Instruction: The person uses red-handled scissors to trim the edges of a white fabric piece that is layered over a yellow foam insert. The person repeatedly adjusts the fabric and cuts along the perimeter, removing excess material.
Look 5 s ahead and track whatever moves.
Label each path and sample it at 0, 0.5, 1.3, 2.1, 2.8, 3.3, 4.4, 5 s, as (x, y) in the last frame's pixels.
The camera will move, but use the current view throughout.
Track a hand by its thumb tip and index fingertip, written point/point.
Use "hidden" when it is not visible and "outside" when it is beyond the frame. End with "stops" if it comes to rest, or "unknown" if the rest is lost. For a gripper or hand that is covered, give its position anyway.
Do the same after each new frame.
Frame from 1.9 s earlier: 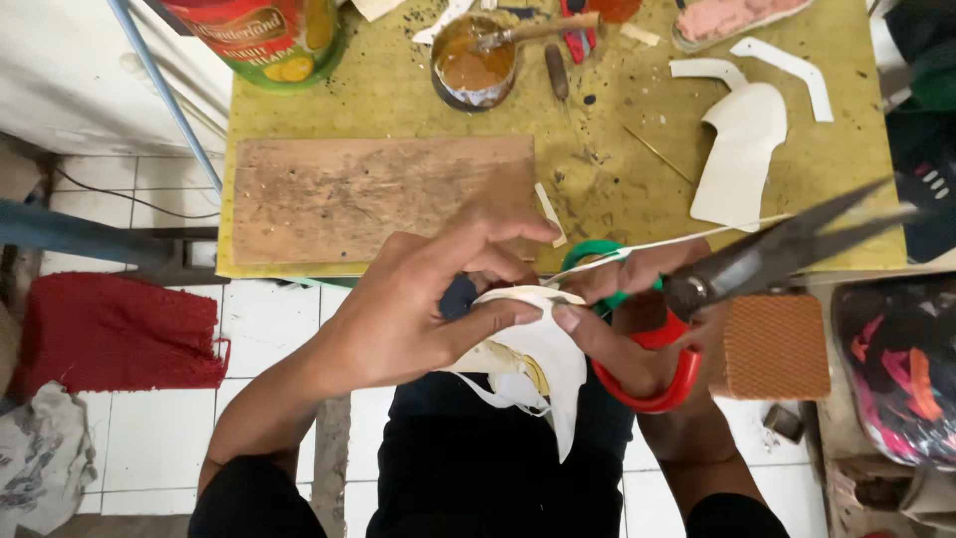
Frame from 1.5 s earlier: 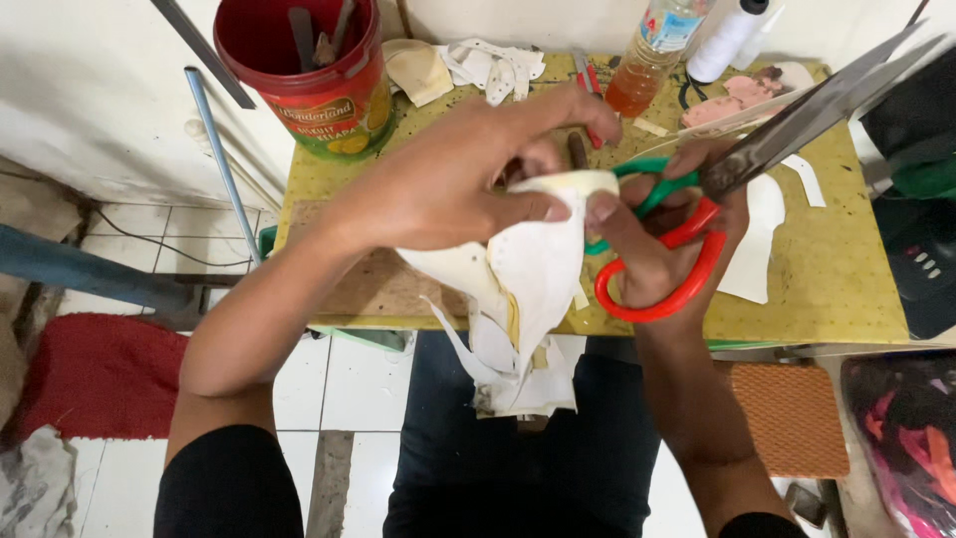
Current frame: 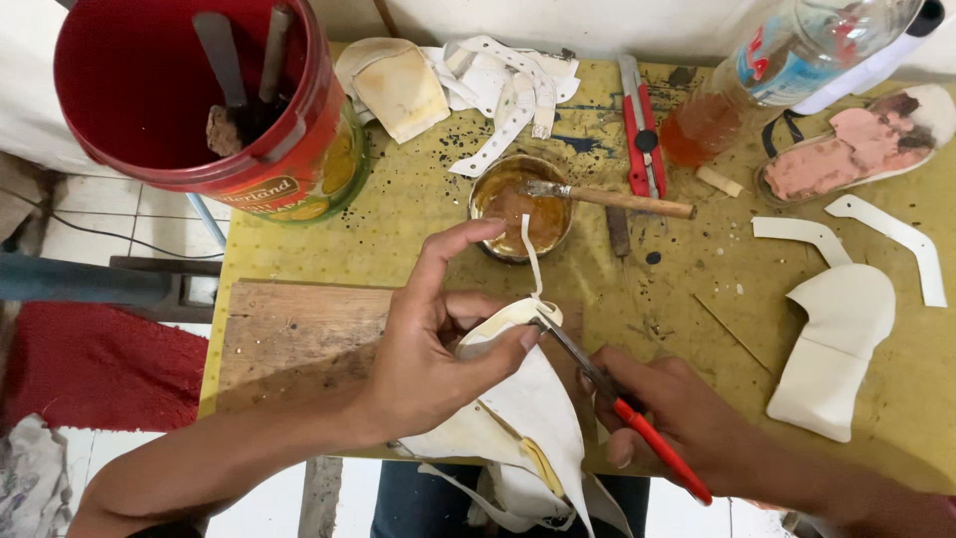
scissors with red and green handles: (615, 398) (609, 402) (646, 408) outside outside outside outside outside
white fabric shoe upper with yellow foam: (515, 411) (511, 416) (501, 429) outside outside outside outside outside
left hand: (536, 343)/(504, 236) (534, 343)/(499, 233) (524, 360)/(506, 239) outside outside outside outside outside
right hand: (612, 458)/(607, 418) (606, 461)/(613, 431) (682, 486)/(618, 423) outside outside outside outside outside

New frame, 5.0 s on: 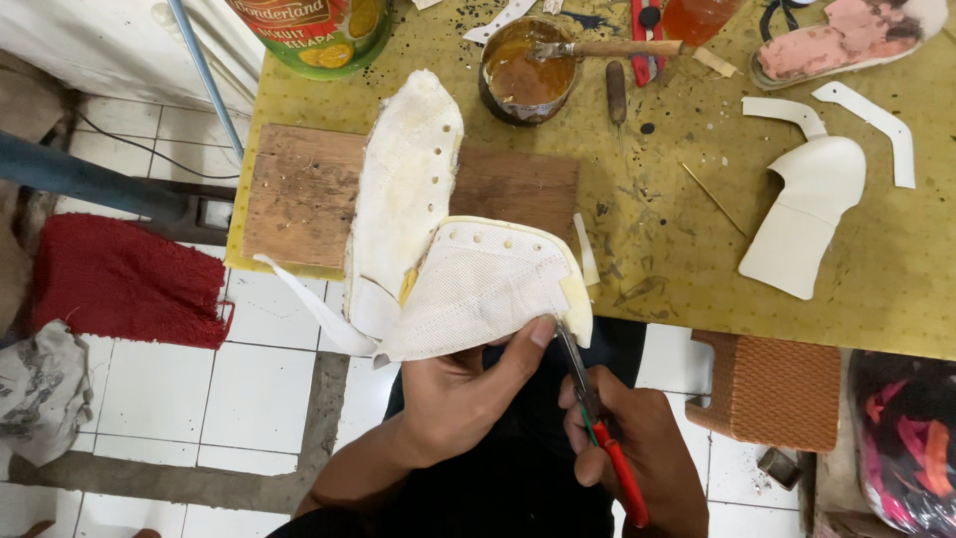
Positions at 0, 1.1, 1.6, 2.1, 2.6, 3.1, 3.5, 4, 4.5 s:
scissors with red and green handles: (592, 414) (591, 413) (668, 445) (699, 427) (701, 427) (695, 427) (694, 428) (697, 432) (698, 435)
white fabric shoe upper with yellow foam: (439, 260) (443, 266) (453, 253) (502, 271) stops
left hand: (547, 330)/(547, 324) (549, 339)/(545, 316) (534, 347)/(532, 282) (558, 374)/(581, 344) (552, 384)/(585, 347) (550, 386)/(577, 346) (550, 386)/(577, 347) (553, 395)/(564, 380) (546, 397)/(554, 382)
right hand: (598, 474)/(564, 420) (576, 457)/(570, 420) (678, 497)/(619, 431) (734, 492)/(660, 435) (760, 501)/(657, 446) (732, 505)/(660, 442) (718, 490)/(656, 448) (711, 496)/(661, 453) (719, 523)/(655, 454)

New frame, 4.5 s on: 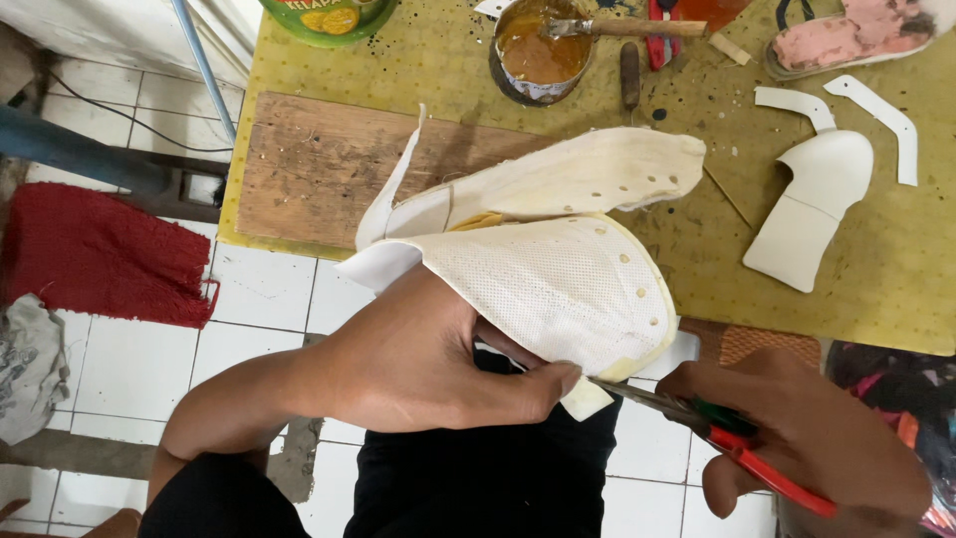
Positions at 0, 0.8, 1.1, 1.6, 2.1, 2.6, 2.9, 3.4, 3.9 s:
scissors with red and green handles: (702, 423) (701, 424) (699, 413) (596, 391) (603, 405) stops
white fabric shoe upper with yellow foam: (526, 254) (524, 258) (510, 243) (464, 259) (472, 260) stops
left hand: (572, 382)/(581, 366) (570, 385)/(560, 390) (562, 363)/(585, 345) (576, 333)/(574, 381) (567, 350)/(578, 345) (574, 352)/(581, 357) (575, 353)/(582, 359) (572, 353)/(581, 353) (570, 354)/(576, 343)
right hand: (721, 509)/(659, 441) (712, 506)/(656, 441) (676, 491)/(672, 424) (609, 453)/(549, 372) (606, 462)/(565, 406) (604, 467)/(568, 411) (606, 467)/(569, 412) (600, 465)/(570, 408) (595, 461)/(573, 409)

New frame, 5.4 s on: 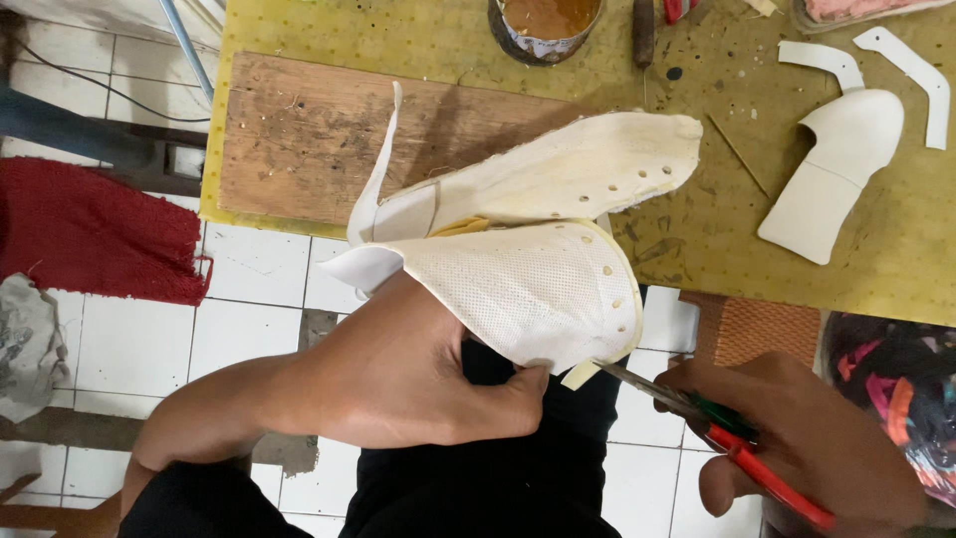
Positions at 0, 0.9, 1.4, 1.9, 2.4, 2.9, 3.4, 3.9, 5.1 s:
scissors with red and green handles: (702, 418) (709, 423) (709, 420) (708, 420) (707, 423) (772, 332) (769, 356) (676, 329) (606, 406)
white fabric shoe upper with yellow foam: (508, 251) (508, 259) (502, 257) (503, 256) (503, 257) (486, 241) (484, 273) (446, 256) (473, 271)
left hand: (534, 366)/(586, 357) (538, 375)/(556, 385) (533, 376)/(522, 387) (532, 374)/(521, 374) (527, 382)/(506, 381) (557, 342)/(577, 292) (579, 351)/(572, 332) (548, 320)/(520, 257) (594, 358)/(585, 276)
right hand: (731, 485)/(665, 418) (734, 462)/(659, 429) (715, 483)/(665, 408) (730, 460)/(659, 423) (729, 452)/(656, 418) (690, 411)/(700, 364) (612, 352)/(707, 335) (600, 353)/(642, 320) (608, 470)/(574, 423)

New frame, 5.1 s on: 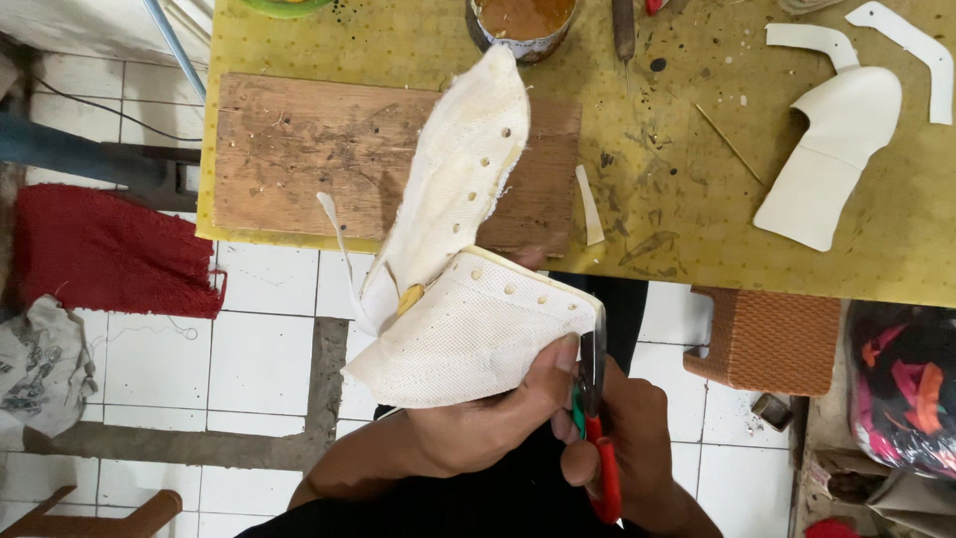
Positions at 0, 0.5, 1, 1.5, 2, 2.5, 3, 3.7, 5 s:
left hand: (574, 362)/(564, 280) (575, 356)/(564, 322) (571, 352)/(541, 242) (571, 361)/(542, 242) (581, 353)/(540, 232) (582, 348)/(534, 237) (585, 351)/(538, 232) (583, 352)/(530, 240) (581, 382)/(569, 360)
right hand: (589, 475)/(565, 426) (587, 474)/(564, 425) (581, 477)/(576, 431) (580, 482)/(571, 435) (585, 485)/(562, 434) (588, 482)/(549, 426) (586, 484)/(558, 440) (577, 475)/(557, 441) (596, 492)/(582, 453)

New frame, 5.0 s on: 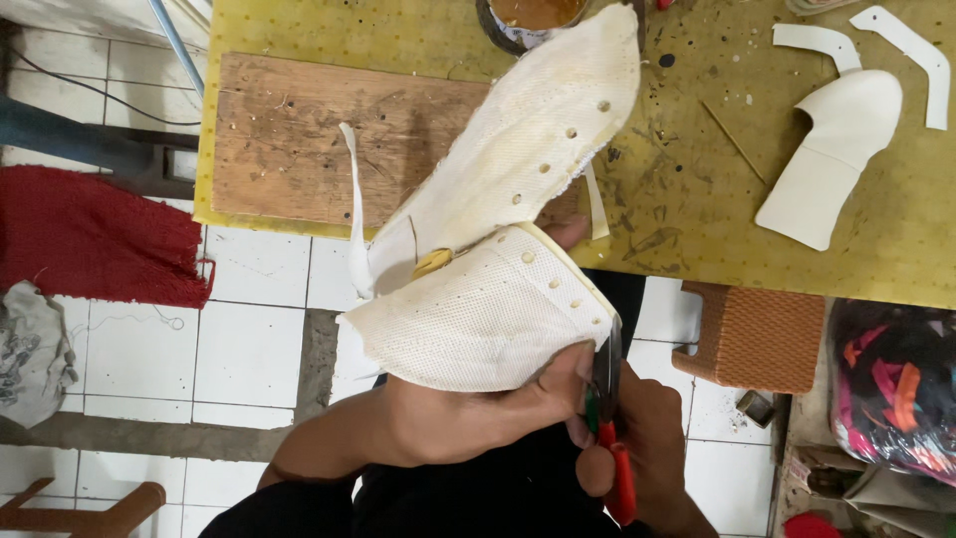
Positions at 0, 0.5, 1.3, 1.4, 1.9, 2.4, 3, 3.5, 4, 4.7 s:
scissors with red and green handles: (603, 417) (608, 420) (596, 417) (600, 418) (599, 420) (597, 417) (593, 423) stops
white fabric shoe upper with yellow foam: (481, 269) (493, 254) (499, 258) (503, 263) (506, 263) (501, 265) (504, 260) (495, 256) (491, 247) (507, 265)
left hand: (600, 373)/(587, 351) (585, 361)/(600, 229) (602, 366)/(614, 258) (607, 361)/(630, 304) (602, 382)/(622, 244) (610, 369)/(615, 225) (587, 376)/(612, 232) (578, 377)/(617, 239) (573, 399)/(611, 236) (585, 424)/(623, 266)
right hand: (612, 483)/(589, 446) (614, 486)/(594, 456) (599, 480)/(576, 445) (601, 484)/(575, 447) (607, 495)/(578, 451) (592, 483)/(580, 447) (578, 475)/(578, 455) (590, 490)/(569, 448) (597, 496)/(544, 427) (591, 489)/(571, 443)

